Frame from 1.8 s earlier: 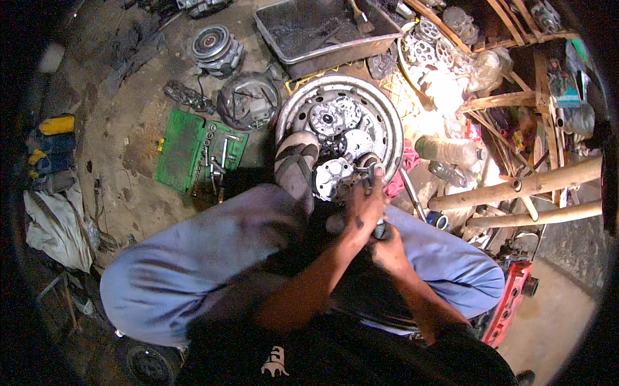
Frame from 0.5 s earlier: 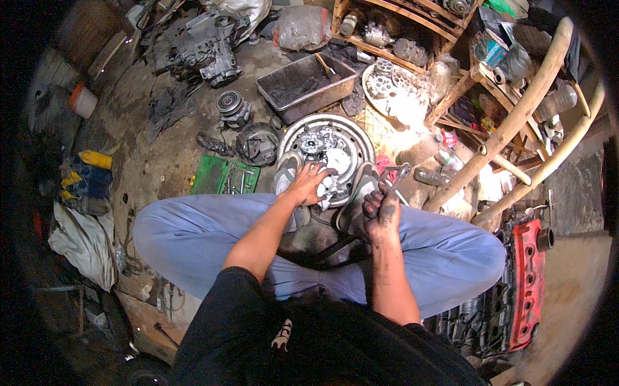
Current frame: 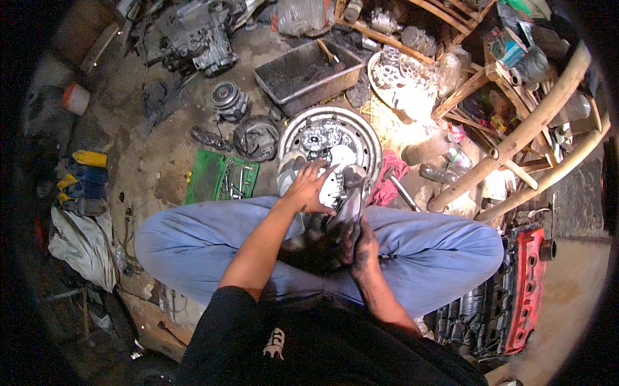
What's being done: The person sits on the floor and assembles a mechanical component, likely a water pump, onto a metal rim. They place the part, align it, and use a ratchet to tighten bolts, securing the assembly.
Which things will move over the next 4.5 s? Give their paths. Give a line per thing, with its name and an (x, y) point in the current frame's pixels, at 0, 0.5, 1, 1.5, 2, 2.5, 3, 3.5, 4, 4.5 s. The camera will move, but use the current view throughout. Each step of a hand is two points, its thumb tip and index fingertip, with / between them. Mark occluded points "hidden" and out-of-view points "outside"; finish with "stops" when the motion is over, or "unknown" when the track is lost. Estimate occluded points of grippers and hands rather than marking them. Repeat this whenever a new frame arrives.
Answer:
ratchet wrench: (362, 201) (353, 213) (347, 218) (333, 204) (343, 213) (346, 232) (356, 221) (359, 217) (348, 198) (344, 201)
left hand: (332, 212)/(336, 163) (320, 181)/(328, 204) (343, 198)/(339, 211) (344, 196)/(336, 208) (357, 186)/(357, 200) (367, 190)/(359, 204) (360, 182)/(359, 204) (357, 181)/(363, 200) (341, 161)/(331, 174) (325, 164)/(325, 166)
right hand: (365, 218)/(353, 232) (354, 232)/(341, 247) (340, 238)/(328, 246) (320, 216)/(304, 224) (333, 233)/(322, 241) (318, 262)/(322, 256) (321, 269)/(327, 260) (333, 258)/(338, 252) (330, 217)/(334, 226) (332, 210)/(334, 211)

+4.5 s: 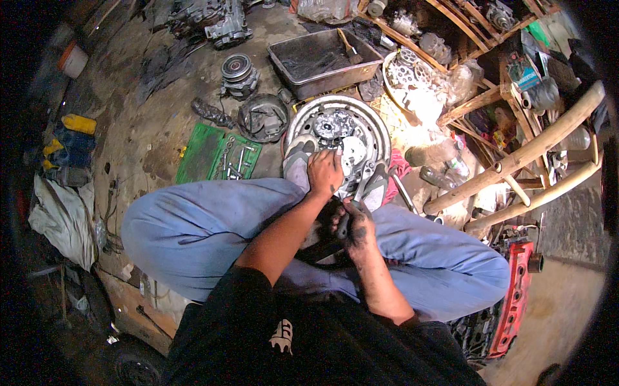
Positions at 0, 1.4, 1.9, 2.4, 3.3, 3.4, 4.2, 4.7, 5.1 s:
ratchet wrench: (358, 193) (352, 195) (350, 222) (355, 191) (332, 195) (335, 188) (359, 161) (371, 183) (369, 196)
silver compressor body: (339, 176) (338, 171) (340, 174) (338, 174) (322, 169) (319, 170) (324, 180) (322, 176) (334, 173)
left hand: (338, 153)/(336, 155) (332, 155)/(329, 159) (332, 162)/(331, 162) (328, 153)/(327, 159) (316, 183)/(309, 166) (316, 189)/(306, 166) (304, 185)/(308, 188) (302, 164)/(305, 174) (319, 152)/(315, 162)
right hand: (345, 201)/(346, 202) (326, 209)/(330, 215) (319, 242)/(320, 237) (332, 192)/(331, 201) (326, 185)/(316, 198) (332, 184)/(320, 194) (342, 168)/(339, 167) (350, 184)/(348, 185) (351, 192)/(350, 190)

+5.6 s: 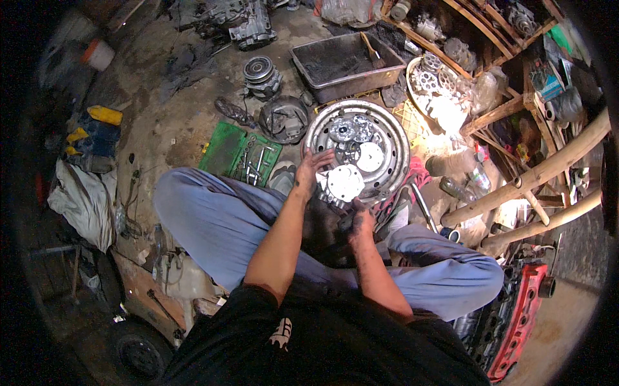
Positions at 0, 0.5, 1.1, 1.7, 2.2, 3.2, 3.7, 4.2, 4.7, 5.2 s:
ratchet wrench: (381, 200) (385, 193) (392, 191) (394, 188) (367, 184) (415, 182) (403, 185) (370, 173) (375, 171) (390, 159)
silver compressor body: (342, 184) (346, 183) (348, 186) (349, 177) (333, 165) (320, 151) (309, 157) (311, 154) (312, 154) (316, 157)
bright round metal plate: (368, 156) (368, 156) (368, 156) (368, 156) (368, 156) (368, 156) (368, 156) (368, 156) (368, 155) (375, 134)
left hand: (306, 148)/(329, 152) (305, 142)/(333, 146) (308, 148)/(335, 153) (304, 144)/(330, 146) (304, 142)/(322, 145) (302, 135)/(315, 142) (289, 138)/(302, 145) (289, 137)/(302, 142) (289, 138)/(303, 142) (295, 140)/(302, 147)
right hand: (357, 201)/(354, 200) (364, 192)/(365, 186) (371, 193)/(372, 187) (371, 189)/(373, 178) (355, 175)/(356, 168) (408, 170)/(401, 161) (396, 170)/(388, 164) (358, 171)/(356, 164) (358, 171)/(360, 163) (372, 160)/(373, 158)

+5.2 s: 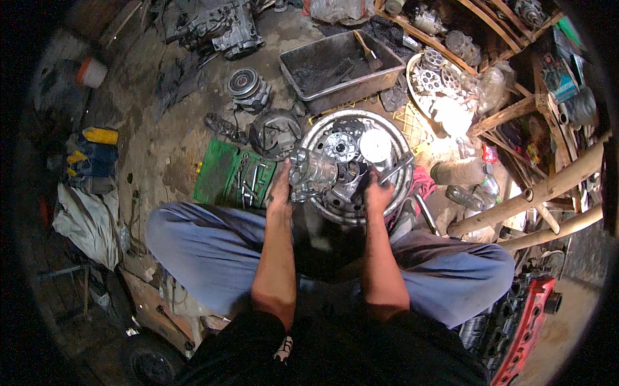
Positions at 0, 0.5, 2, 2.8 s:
ratchet wrench: (392, 172) (373, 182) (390, 133) (421, 178)
black round gasket: (349, 173) (351, 170) (358, 130) (349, 129)
right hand: (373, 174)/(374, 171) (360, 179)/(363, 179) (378, 133)/(380, 139) (414, 168)/(410, 171)

